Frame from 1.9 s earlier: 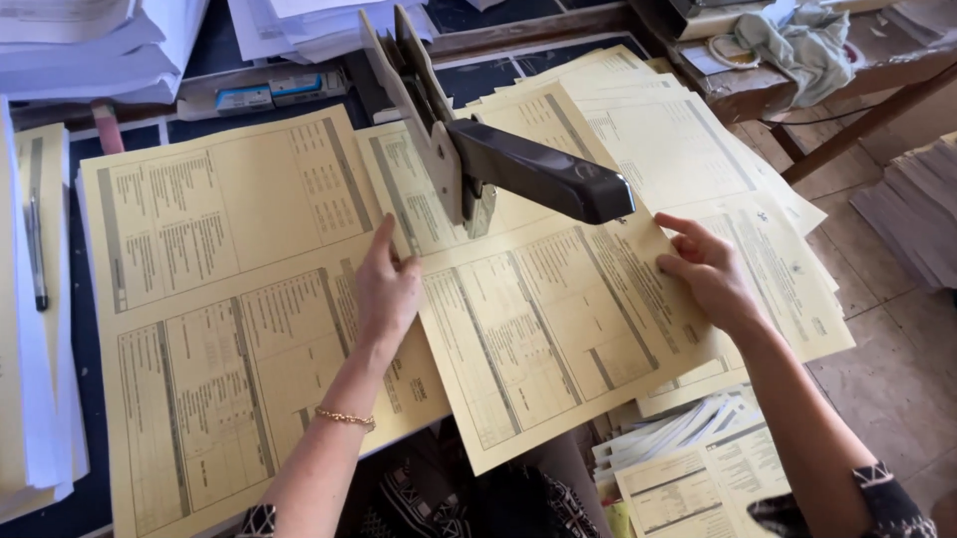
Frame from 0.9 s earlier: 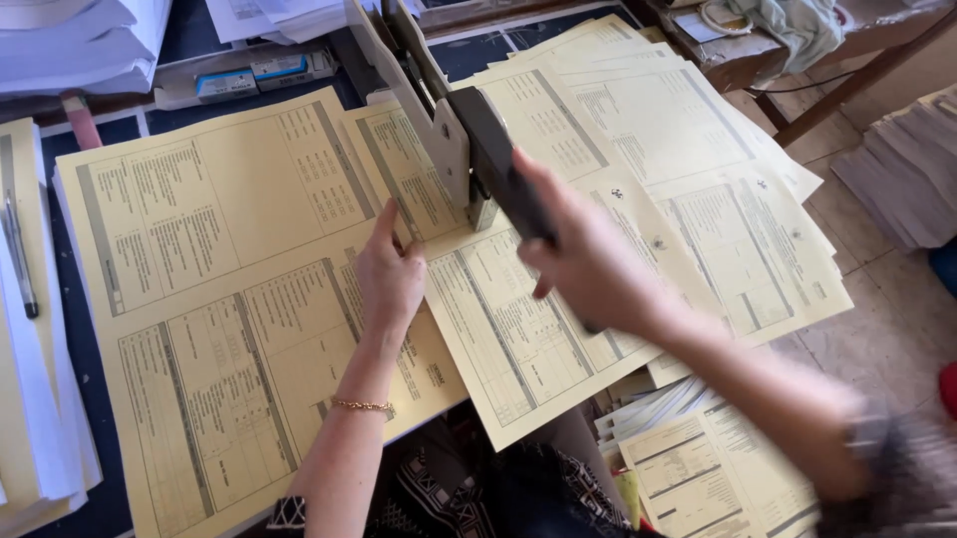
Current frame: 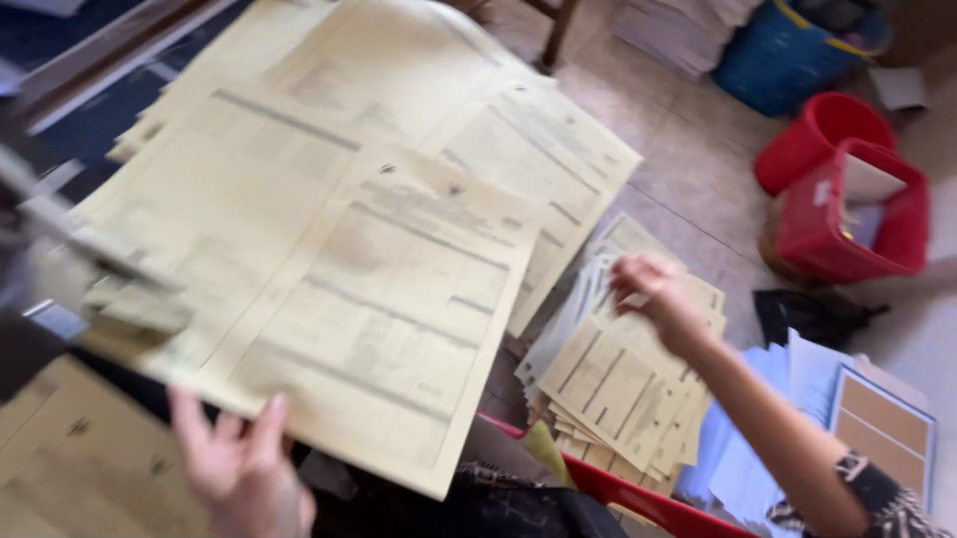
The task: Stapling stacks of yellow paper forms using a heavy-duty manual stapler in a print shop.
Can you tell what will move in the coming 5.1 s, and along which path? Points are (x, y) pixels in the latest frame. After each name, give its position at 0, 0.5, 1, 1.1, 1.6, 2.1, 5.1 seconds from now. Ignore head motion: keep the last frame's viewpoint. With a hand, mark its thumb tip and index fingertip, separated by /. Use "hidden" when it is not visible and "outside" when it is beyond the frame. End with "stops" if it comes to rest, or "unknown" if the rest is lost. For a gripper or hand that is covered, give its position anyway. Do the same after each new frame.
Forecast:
yellow form booklet: (307, 284) (398, 319) (464, 345) (455, 320) (418, 168) (396, 157) (632, 257)
loose pile of yellow booklets: (434, 120) (412, 138) (396, 127) (396, 127) (396, 127) (393, 192) (655, 228)
right hand: (622, 268)/(614, 271) (571, 219)/(573, 218) (615, 231)/(562, 247) (643, 240)/(579, 267) (589, 165)/(586, 161) (498, 86)/(520, 75) (775, 279)/(761, 253)

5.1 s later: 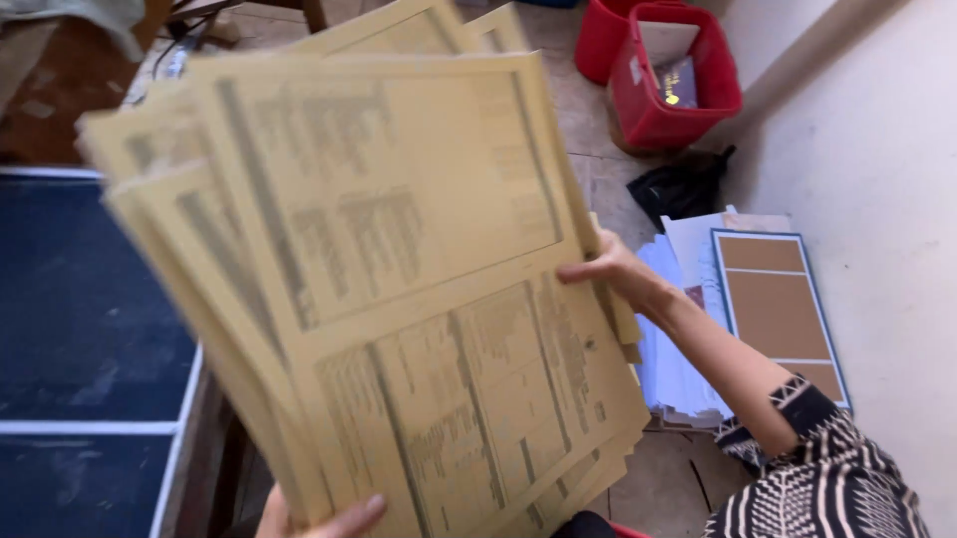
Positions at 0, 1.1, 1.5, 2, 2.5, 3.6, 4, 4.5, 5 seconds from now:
yellow form booklet: (434, 299) outside stops
loose pile of yellow booklets: (396, 306) outside stops
left hand: (380, 500)/(360, 448) (455, 416)/(459, 394) outside outside outside outside outside outside outside
right hand: (558, 276)/(545, 238) (555, 374)/(551, 324) (483, 448)/(455, 419) outside outside outside outside outside outside

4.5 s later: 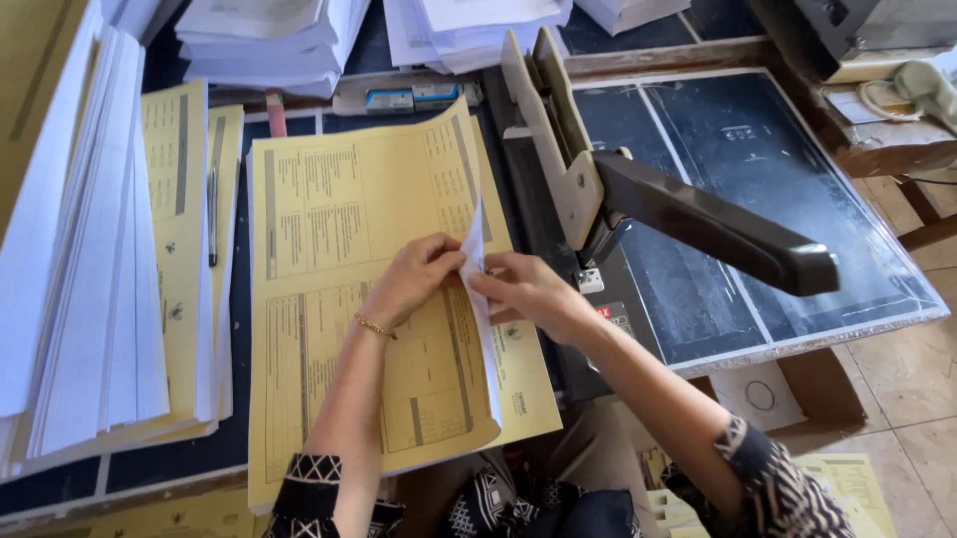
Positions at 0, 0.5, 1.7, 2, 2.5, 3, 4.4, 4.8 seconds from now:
yellow form booklet: (371, 291) (400, 294) (513, 323) (519, 319) (521, 317) (522, 315) (634, 308) (619, 305)
black heavy-duty stapler lever: (721, 224) (721, 224) (721, 224) (721, 224) (715, 228) (633, 267) (692, 226) (692, 226)
left hand: (474, 253)/(475, 256) (425, 289)/(405, 243) (422, 338)/(378, 289) (445, 330)/(410, 274) (448, 326)/(398, 282) (440, 336)/(409, 290) (541, 298)/(532, 248) (538, 296)/(527, 247)
right hand: (459, 274)/(480, 266) (508, 284)/(499, 269) (626, 300)/(625, 273) (634, 306)/(634, 276) (695, 182)/(672, 171) (617, 323)/(640, 230) (736, 296)/(747, 289) (733, 165)/(711, 186)

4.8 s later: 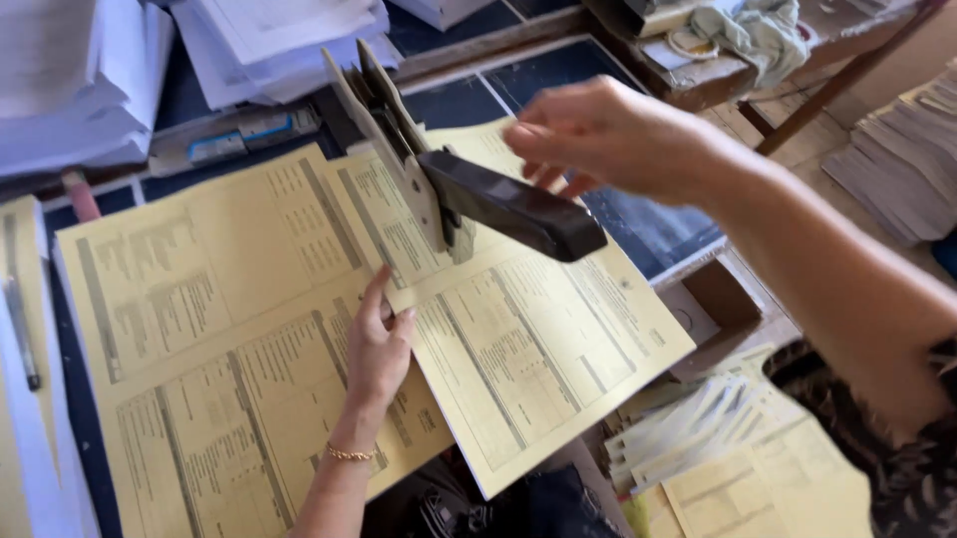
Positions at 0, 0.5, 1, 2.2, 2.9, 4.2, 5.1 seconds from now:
yellow form booklet: (501, 291) (494, 294) (494, 292) (525, 289) (606, 214) stops
yellow form booklet: (232, 351) (232, 351) (232, 351) (232, 351) (257, 356) (302, 359) (417, 344)
black heavy-duty stapler lever: (516, 205) (514, 250) (512, 252) (525, 208) stops
left hand: (412, 309)/(389, 264) (417, 311)/(400, 267) (416, 310)/(391, 263) (374, 298)/(372, 277) (377, 276)/(370, 306) (171, 476)/(93, 441) (341, 379)/(332, 335)
right hand: (520, 143)/(518, 165) (486, 277)/(458, 183) (489, 280)/(467, 192) (628, 380)/(625, 396) (690, 330)/(698, 363) (421, 348)/(410, 342) (544, 262)/(546, 268)

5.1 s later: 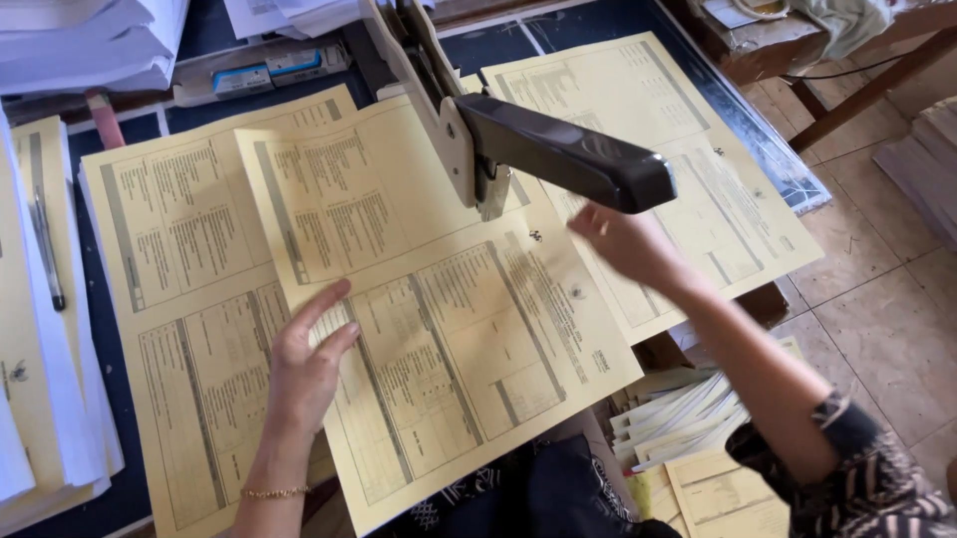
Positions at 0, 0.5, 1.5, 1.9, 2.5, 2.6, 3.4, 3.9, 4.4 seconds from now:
yellow form booklet: (434, 299) (427, 294) (465, 282) (543, 253) (540, 244) (544, 247) (528, 262) (547, 261) (571, 261)
black heavy-duty stapler lever: (568, 154) (553, 198) (566, 152) (566, 152) (566, 152) (566, 152) (545, 208) (550, 204) (557, 154)
left hand: (356, 326)/(349, 281) (356, 326)/(345, 279) (366, 323)/(286, 258) (442, 275)/(389, 216) (445, 273)/(392, 218) (443, 274)/(388, 215) (442, 277)/(415, 218) (448, 283)/(406, 214) (443, 434)/(414, 340)
right hand: (574, 225)/(575, 231) (528, 215)/(497, 145) (572, 274)/(585, 268) (643, 238)/(651, 216) (670, 186)/(648, 150) (641, 136)/(620, 126) (517, 260)/(504, 141) (514, 245)/(491, 157) (615, 440)/(591, 460)

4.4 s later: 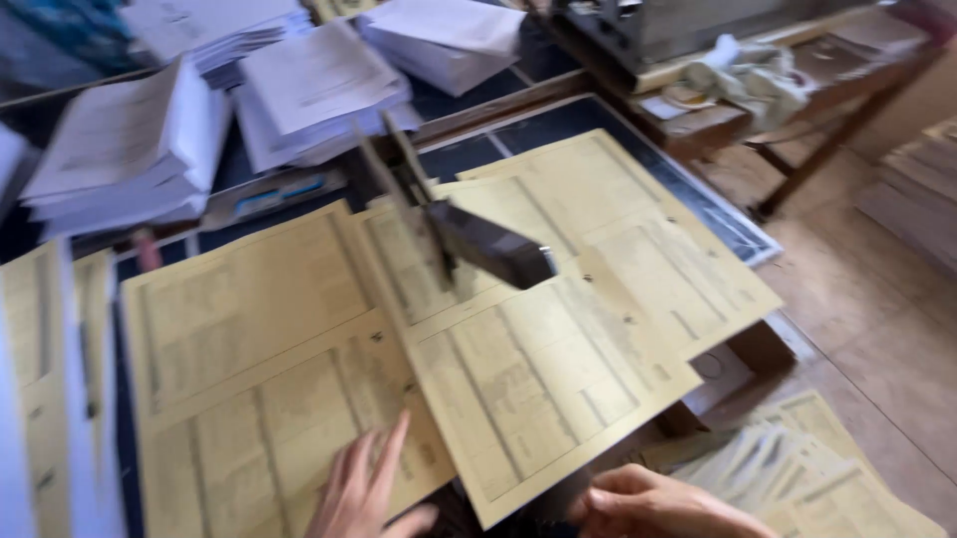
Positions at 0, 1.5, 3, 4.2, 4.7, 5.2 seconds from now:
yellow form booklet: (516, 329) (636, 248) stops
yellow form booklet: (269, 381) (280, 368) (258, 426) (445, 356) (448, 350) (444, 384)
left hand: (437, 510)/(405, 416) (383, 319)/(375, 324) outside/(84, 519) (304, 86)/outside (316, 193)/(293, 137) (312, 446)/(293, 441)
right hand: (588, 496)/(574, 521) (579, 463)/(599, 478) (412, 406)/(398, 398) (549, 338)/(534, 316) (547, 336)/(535, 319) (558, 362)/(561, 332)

